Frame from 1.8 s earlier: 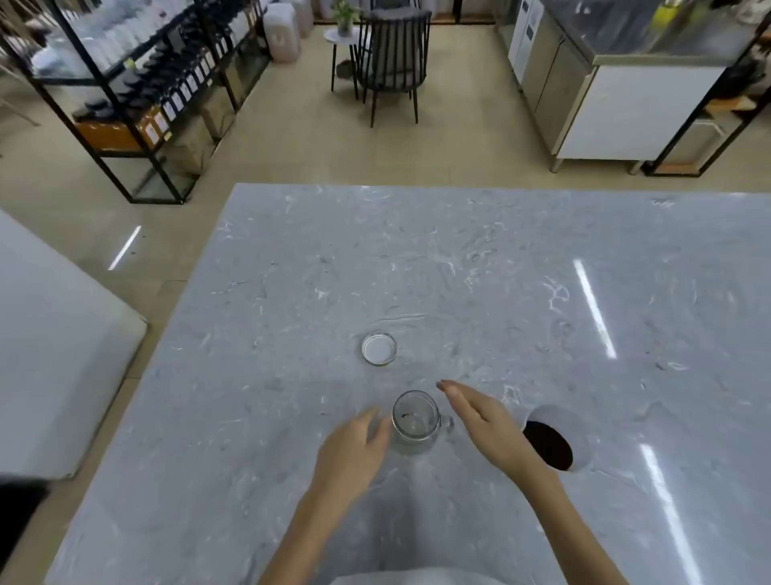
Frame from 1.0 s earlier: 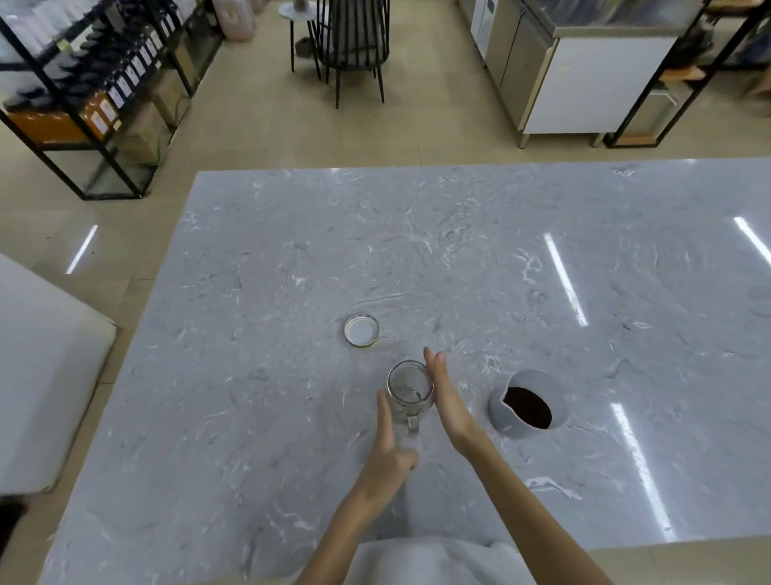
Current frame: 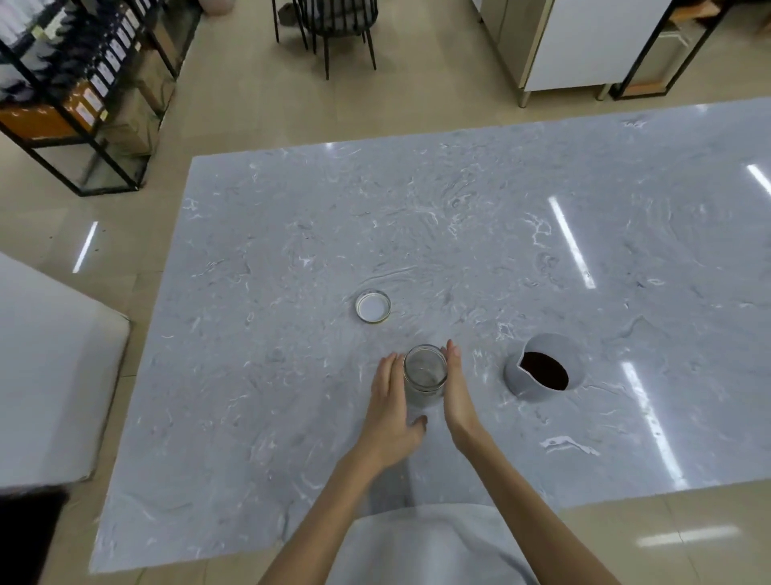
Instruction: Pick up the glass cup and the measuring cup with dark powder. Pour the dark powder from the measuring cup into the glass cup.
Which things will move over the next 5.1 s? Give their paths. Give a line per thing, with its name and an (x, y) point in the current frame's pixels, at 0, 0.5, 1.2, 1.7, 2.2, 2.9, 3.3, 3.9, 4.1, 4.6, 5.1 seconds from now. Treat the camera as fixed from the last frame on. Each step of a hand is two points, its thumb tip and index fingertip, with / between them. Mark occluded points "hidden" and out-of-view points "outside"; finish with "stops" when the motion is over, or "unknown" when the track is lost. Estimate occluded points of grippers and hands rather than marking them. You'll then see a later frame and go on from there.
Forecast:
glass jar mug with handle: (424, 374) (429, 373) (433, 370) (433, 371) (433, 372) (438, 367) (447, 331) (545, 90) (565, 49) (562, 66) (591, 54)
translucent plastic measuring cup: (542, 368) (542, 368) (532, 331) (530, 351) (505, 362) (512, 355) (534, 326) outside outside outside outside
left hand: (425, 417)/(401, 355) (446, 403)/(417, 347) (456, 398)/(424, 344) (449, 403)/(424, 345) (447, 402)/(420, 345) (454, 399)/(437, 344) (467, 359)/(442, 311) (596, 101)/(527, 59) (606, 59)/(531, 6) (646, 25)/(552, 5) outside
right hand: (449, 348)/(422, 344) (516, 381)/(575, 304) (517, 357)/(527, 301) (513, 360)/(532, 309) (484, 388)/(514, 323) (503, 365)/(520, 323) (523, 340)/(536, 292) outside outside outside outside

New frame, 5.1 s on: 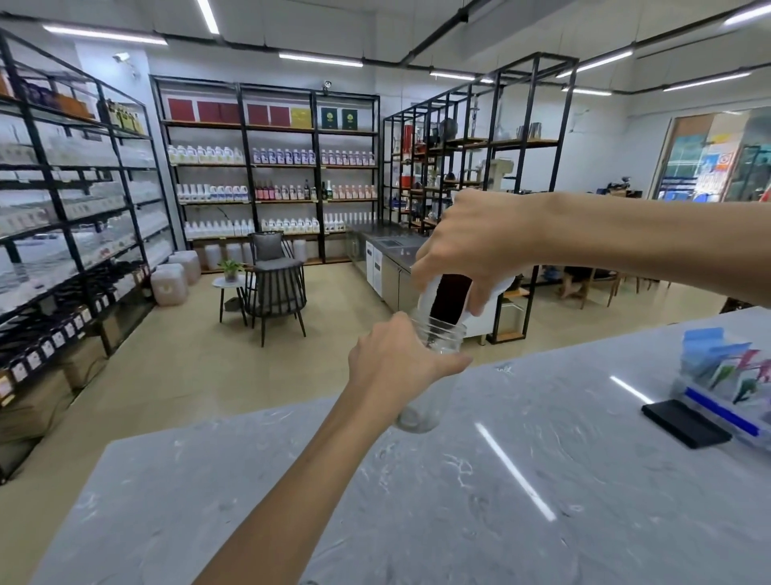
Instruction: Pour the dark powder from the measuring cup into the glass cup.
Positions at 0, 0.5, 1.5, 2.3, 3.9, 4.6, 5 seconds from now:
glass jar mug with handle: (428, 376) (438, 368) (436, 367) (430, 365) (427, 380) (449, 370) (449, 367)
translucent plastic measuring cup: (460, 289) (463, 283) (462, 282) (455, 266) (448, 268) (445, 224) (450, 221)
left hand: (470, 351)/(421, 340) (480, 342)/(428, 332) (479, 339)/(425, 330) (474, 338)/(417, 324) (461, 344)/(438, 343) (474, 324)/(463, 331) (481, 326)/(460, 330)
right hand: (469, 319)/(417, 288) (483, 306)/(429, 274) (465, 295)/(442, 284) (448, 271)/(440, 260) (464, 300)/(407, 277) (464, 262)/(425, 254) (471, 233)/(428, 242)

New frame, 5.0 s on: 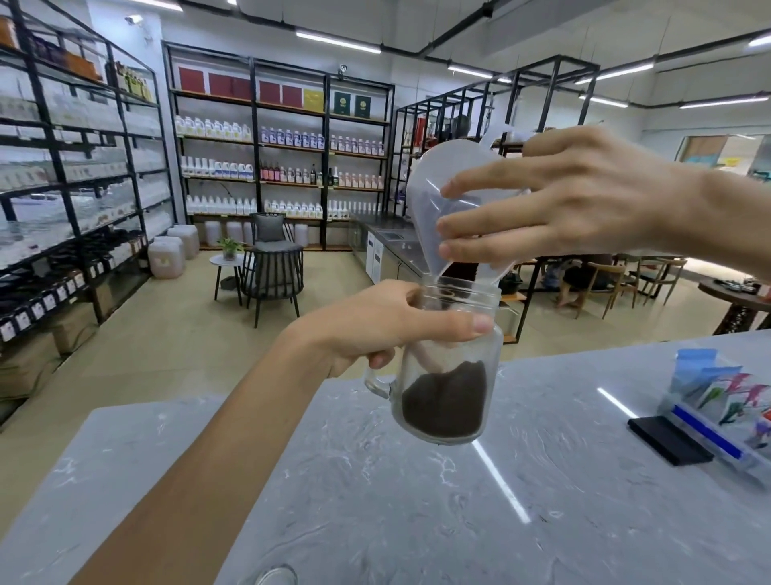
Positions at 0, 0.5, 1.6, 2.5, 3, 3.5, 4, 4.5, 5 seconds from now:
translucent plastic measuring cup: (464, 211) (473, 212) (474, 209) (470, 196) (480, 185) (492, 172) (506, 158) (522, 151) (532, 138)
right hand: (484, 227)/(439, 231) (492, 221)/(445, 226) (495, 214)/(442, 228) (501, 204)/(451, 216) unknown

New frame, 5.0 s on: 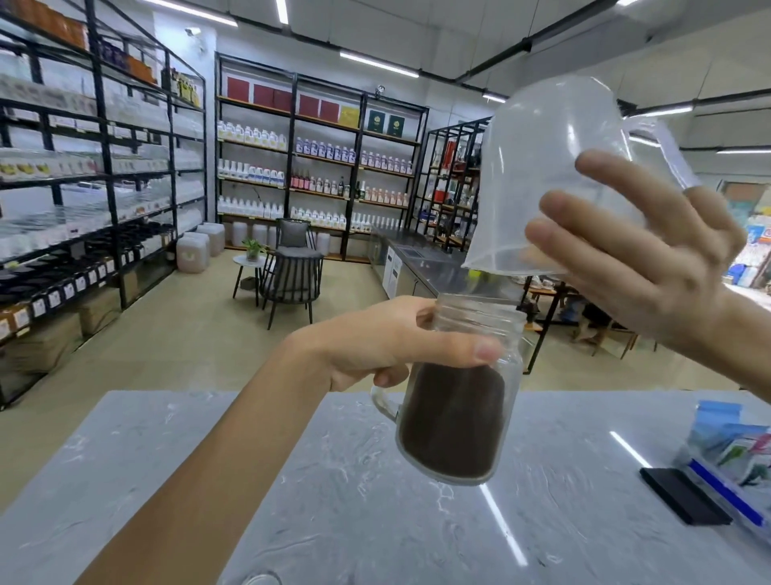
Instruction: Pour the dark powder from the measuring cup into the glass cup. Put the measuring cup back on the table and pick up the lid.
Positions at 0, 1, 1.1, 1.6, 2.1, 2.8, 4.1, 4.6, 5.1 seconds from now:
glass jar mug with handle: (460, 391) (455, 395) (456, 402) outside outside outside outside stops
translucent plastic measuring cup: (558, 177) (528, 238) (517, 256) (441, 574) outside outside hidden hidden outside
gold metal jar lid: (261, 580) (261, 580) (261, 580) (261, 580) (261, 580) (261, 580) (261, 580) outside outside
left hand: (495, 350)/(496, 340) (482, 355)/(482, 351) (485, 370)/(482, 359) outside/(328, 562) outside outside outside outside outside
right hand: (540, 238)/(531, 220) (525, 271)/(510, 261) (510, 299)/(508, 253) outside/(436, 507) outside outside outside/(294, 547) outside/(253, 569) outside

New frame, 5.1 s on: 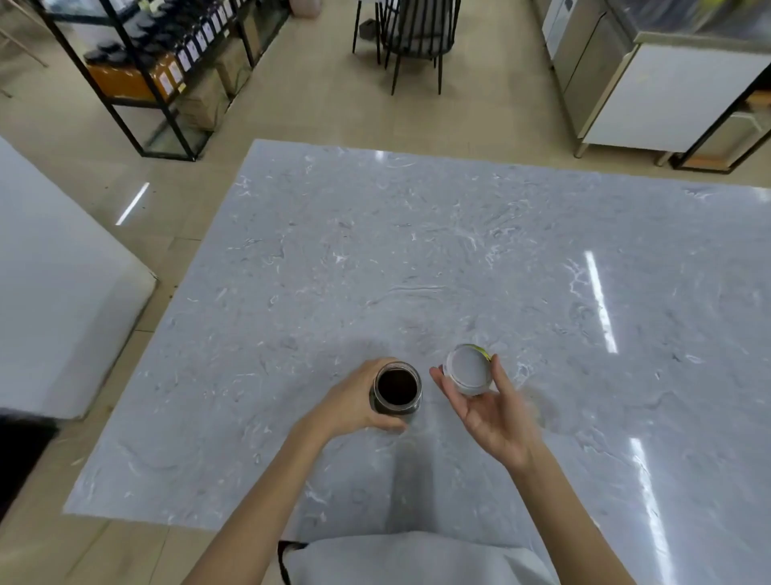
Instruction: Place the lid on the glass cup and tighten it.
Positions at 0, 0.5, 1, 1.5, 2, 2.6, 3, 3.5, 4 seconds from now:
glass jar mug with handle: (396, 391) (390, 392) (382, 395) (379, 392) (388, 391) (381, 393) (386, 386) hidden hidden
gold metal jar lid: (469, 368) (420, 378) (393, 387) (390, 384) (394, 382) (389, 387) (391, 378) (393, 376) (396, 374)
left hand: (412, 427)/(409, 368) (407, 429)/(402, 364) (405, 428)/(395, 371) (406, 421)/(402, 366) (408, 408)/(410, 376) (403, 410)/(407, 372) (407, 394)/(418, 369) (404, 386)/(410, 372) (389, 390)/(416, 383)
right hand: (487, 355)/(448, 359) (398, 400)/(415, 345) (387, 406)/(376, 360) (364, 405)/(392, 361) (365, 381)/(395, 359) (378, 371)/(374, 362) (364, 376)/(369, 346) (365, 373)/(379, 349) (366, 387)/(367, 369)

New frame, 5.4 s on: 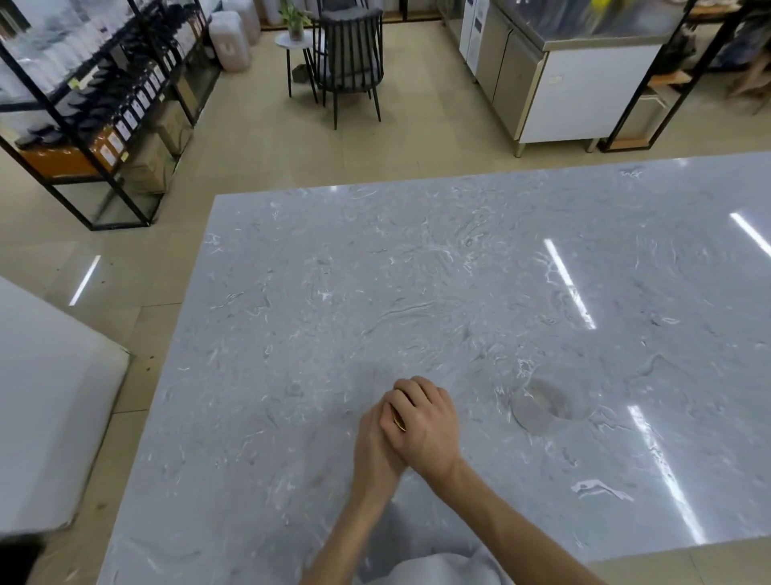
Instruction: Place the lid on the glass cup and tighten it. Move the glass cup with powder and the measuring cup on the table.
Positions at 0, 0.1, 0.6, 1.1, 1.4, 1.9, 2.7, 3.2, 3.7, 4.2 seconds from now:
glass jar mug with handle: hidden hidden (407, 426) (404, 429) (408, 428) (440, 398) (425, 324) (409, 246) (371, 277) (367, 268)
translucent plastic measuring cup: (545, 404) (545, 404) (545, 404) (545, 404) (545, 404) (545, 404) (486, 316) (483, 244) (506, 266) (502, 257)
gold metal jar lid: (406, 415) (406, 420) (411, 416) (408, 412) (411, 413) (435, 390) (417, 316) (402, 234) (363, 266) (360, 258)
left hand: (412, 433)/(405, 404) (407, 429)/(410, 420) (418, 428)/(408, 409) (432, 444)/(384, 391) (420, 438)/(396, 391) (451, 419)/(435, 349) (432, 355)/(439, 315) (409, 263)/(416, 237) (371, 296)/(377, 265) (370, 287)/(376, 254)
right hand: (386, 404)/(389, 405) (385, 413)/(385, 409) (390, 410)/(392, 400) (416, 433)/(407, 361) (398, 429)/(414, 372) (538, 416)/(566, 352) (482, 332)/(494, 284) (479, 254)/(483, 210) (503, 283)/(505, 234) (498, 274)/(500, 224)

